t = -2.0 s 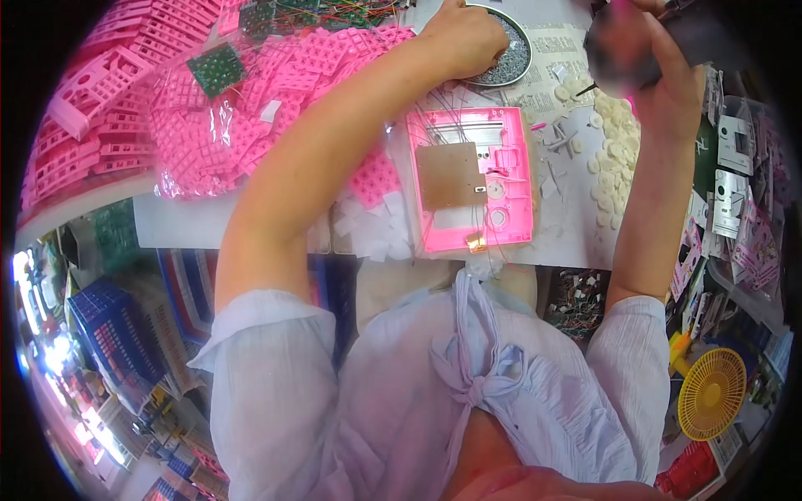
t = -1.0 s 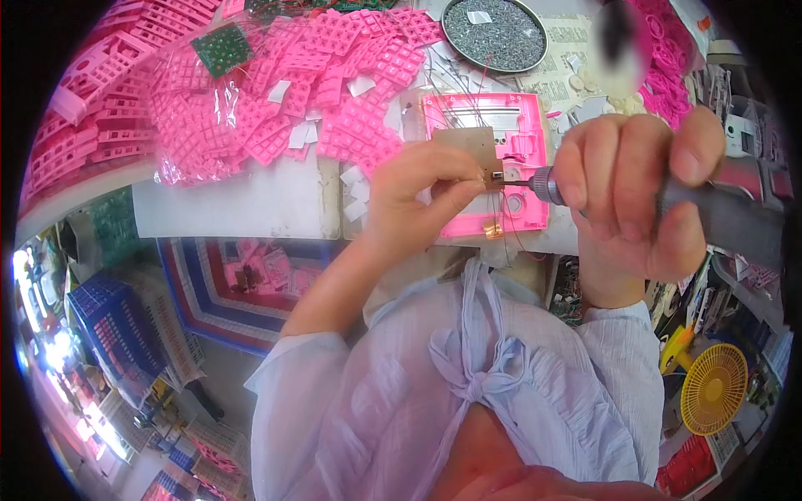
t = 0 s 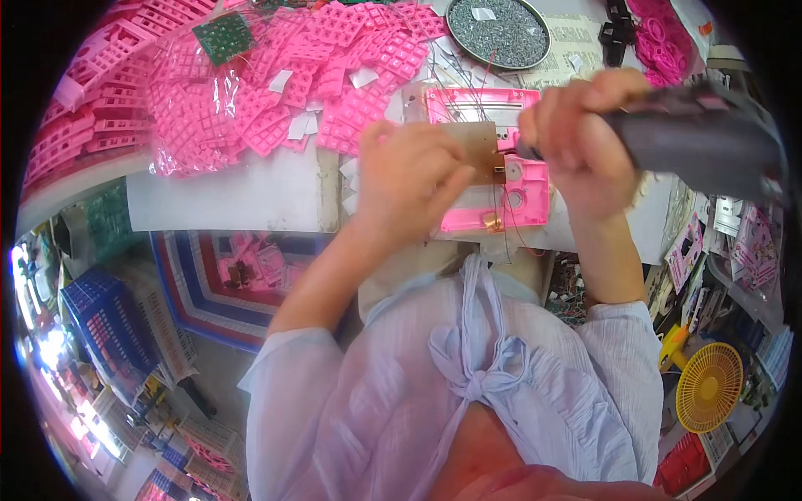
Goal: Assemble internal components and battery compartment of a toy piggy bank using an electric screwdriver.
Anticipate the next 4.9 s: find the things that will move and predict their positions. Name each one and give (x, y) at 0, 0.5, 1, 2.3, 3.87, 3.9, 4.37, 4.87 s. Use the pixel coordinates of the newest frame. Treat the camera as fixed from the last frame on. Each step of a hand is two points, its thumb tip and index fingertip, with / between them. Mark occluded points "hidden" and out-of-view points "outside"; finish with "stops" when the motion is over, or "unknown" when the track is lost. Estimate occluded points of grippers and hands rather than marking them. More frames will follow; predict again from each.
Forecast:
gray electric screwdriver: (664, 138) (629, 127) (666, 159) (653, 158) hidden hidden hidden hidden
small copper contact plate with wires: (491, 222) (491, 222) (491, 222) (491, 222) hidden hidden (476, 176) (477, 173)
left hand: (462, 174)/(456, 172) (466, 187)/(459, 183) (484, 168)/(486, 158) (458, 178)/(457, 169) (475, 201)/(472, 192) (474, 200)/(471, 190) (458, 178)/(465, 150) (462, 191)/(462, 180)
right hand: (581, 126)/(592, 96) (500, 112)/(513, 98) (582, 158)/(580, 103) (543, 174)/(542, 112) (488, 189)/(479, 178) (488, 189)/(482, 179) (489, 180)/(489, 177) (486, 171)/(489, 165)

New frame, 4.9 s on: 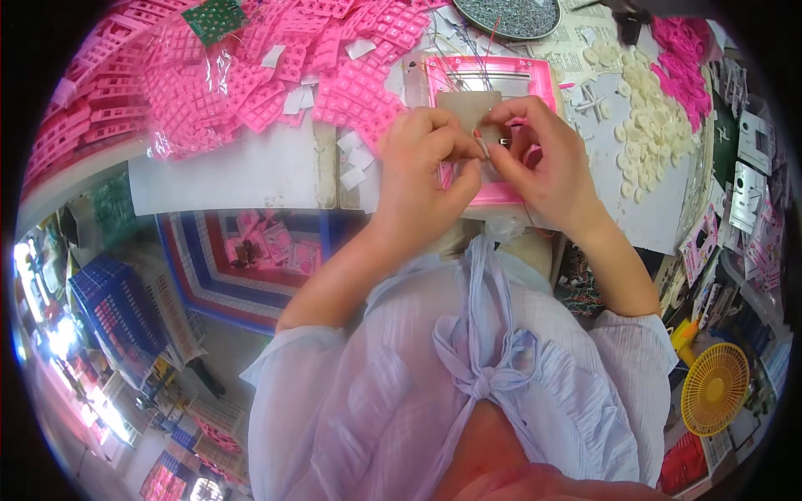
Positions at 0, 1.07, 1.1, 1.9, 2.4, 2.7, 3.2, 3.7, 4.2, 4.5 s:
small copper contact plate with wires: (482, 145) (474, 152) (472, 154) (467, 169) (465, 177) (466, 175) (462, 167) hidden hidden hidden
left hand: (468, 165)/(467, 153) (465, 157)/(465, 150) (465, 156)/(466, 151) (464, 175)/(478, 149) (446, 135)/(449, 100) (431, 210)/(423, 193) (435, 140)/(440, 146) (455, 158)/(457, 145) (499, 192)/(506, 184) (507, 197)/(512, 189)
right hand: (493, 144)/(497, 138) (490, 167)/(494, 158) (489, 170)/(492, 160) (491, 195)/(480, 174) (499, 216)/(475, 183) (495, 213)/(473, 177) (485, 217)/(462, 178) (488, 212)/(471, 176) (549, 224)/(549, 198) (561, 204)/(554, 182)

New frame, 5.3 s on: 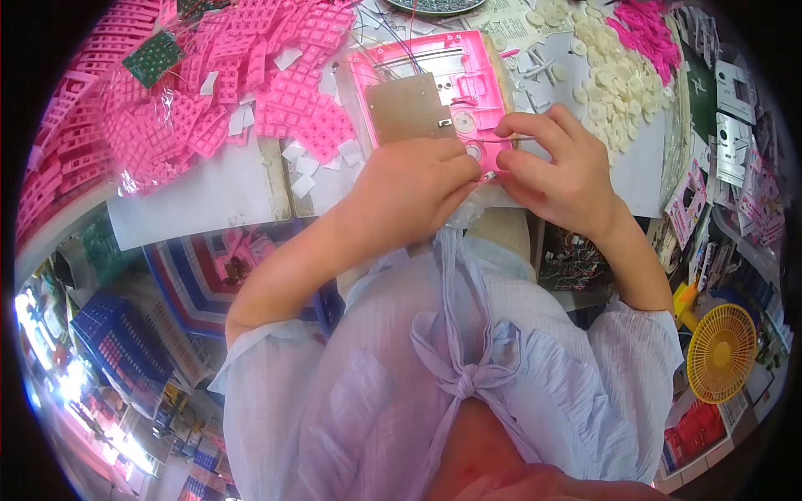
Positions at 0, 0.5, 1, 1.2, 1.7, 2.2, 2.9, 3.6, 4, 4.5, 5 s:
left hand: (467, 184)/(470, 175) (473, 185)/(476, 168) (468, 191)/(472, 178) (461, 193)/(468, 182) (456, 197)/(486, 179) (453, 198)/(483, 176) (454, 200)/(487, 178) (457, 208)/(491, 181) (359, 47)/(345, 40) (417, 61)/(415, 48) (423, 65)/(420, 59)
right hand: (510, 173)/(507, 160) (507, 182)/(511, 167) (499, 183)/(494, 168) (504, 179)/(506, 170) (506, 176)/(509, 167) (506, 182)/(507, 167) (512, 185)/(509, 166) (454, 71)/(464, 63) (417, 96)/(416, 85) (453, 58)/(449, 46) (466, 117)/(474, 111)

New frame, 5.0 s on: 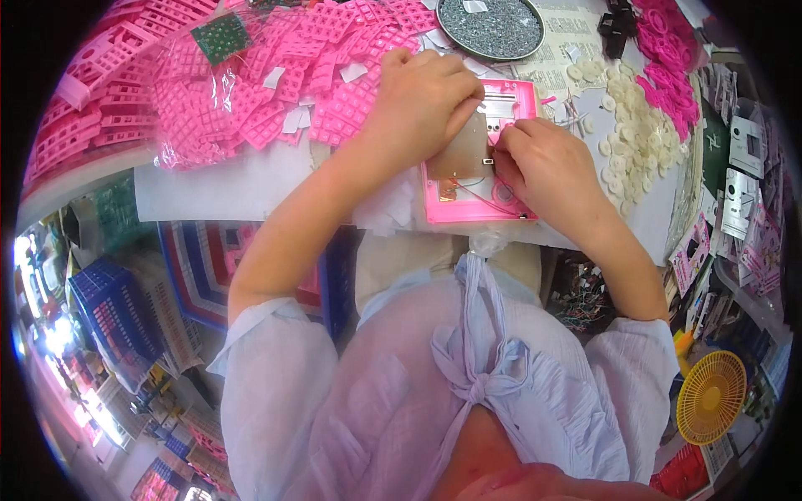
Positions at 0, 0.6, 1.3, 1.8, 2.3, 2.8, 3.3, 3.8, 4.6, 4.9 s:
left hand: (474, 103)/(471, 97) (486, 133)/(485, 125) (473, 108)/(477, 96) (458, 107)/(464, 102) (460, 108)/(468, 105) (472, 110)/(473, 106) (481, 81)/(473, 77) (425, 72)/(406, 65) (409, 127)/(406, 111) (437, 107)/(432, 90)
right hand: (503, 156)/(511, 151) (502, 153)/(505, 143) (504, 123)/(503, 111) (516, 145)/(505, 131) (522, 146)/(505, 132) (505, 144)/(494, 122) (520, 150)/(501, 126) (521, 155)/(509, 137) (421, 101)/(423, 88) (454, 111)/(453, 95)

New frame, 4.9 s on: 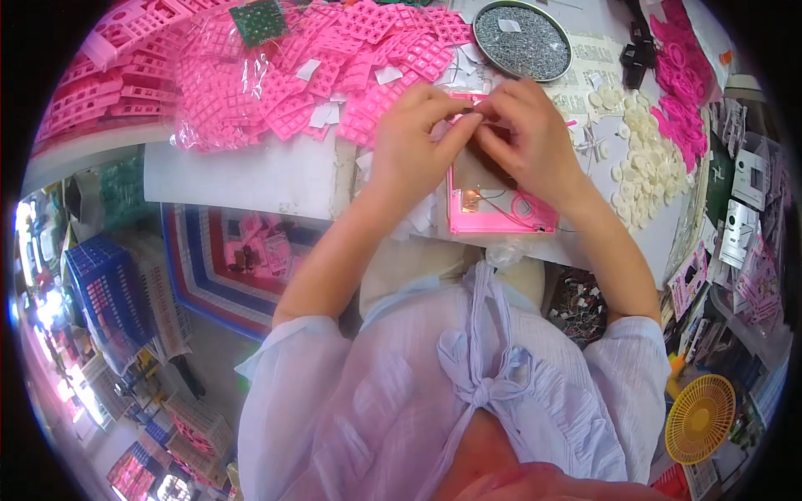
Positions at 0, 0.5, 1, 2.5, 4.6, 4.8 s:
black plastic mechanism module: (637, 60) (637, 60) (637, 60) (501, 165) (514, 154) (514, 154)
left hand: (468, 120)/(465, 103) (478, 113)/(475, 106) (477, 138)/(484, 132) (479, 151)/(481, 141) (533, 56)/(524, 53) (532, 49)/(520, 45)
right hand: (483, 126)/(484, 110) (505, 117)/(506, 102) (596, 103)/(587, 67) (523, 185)/(505, 140) unknown

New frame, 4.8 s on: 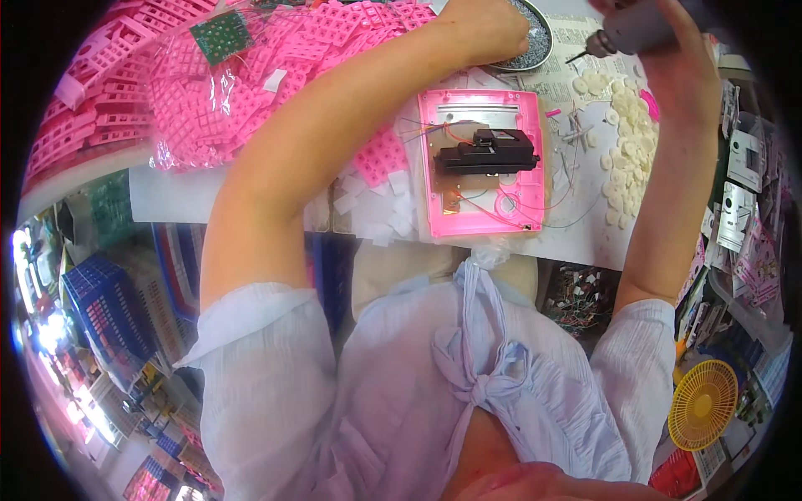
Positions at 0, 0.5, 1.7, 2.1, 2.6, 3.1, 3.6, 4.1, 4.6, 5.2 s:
gray electric screwdriver: (645, 26) (701, 205) (656, 182) (652, 169) (679, 65) (684, 64) (689, 64) (694, 63) (694, 63) hidden
left hand: (512, 36)/(499, 34) (494, 162)/(496, 154) (473, 183)/(471, 145) (474, 184)/(478, 143) (477, 185)/(475, 137) (468, 105)/(455, 90) (458, 116)/(460, 104) (465, 138)/(468, 131) (456, 149)/(469, 141) (470, 136)/(466, 134)

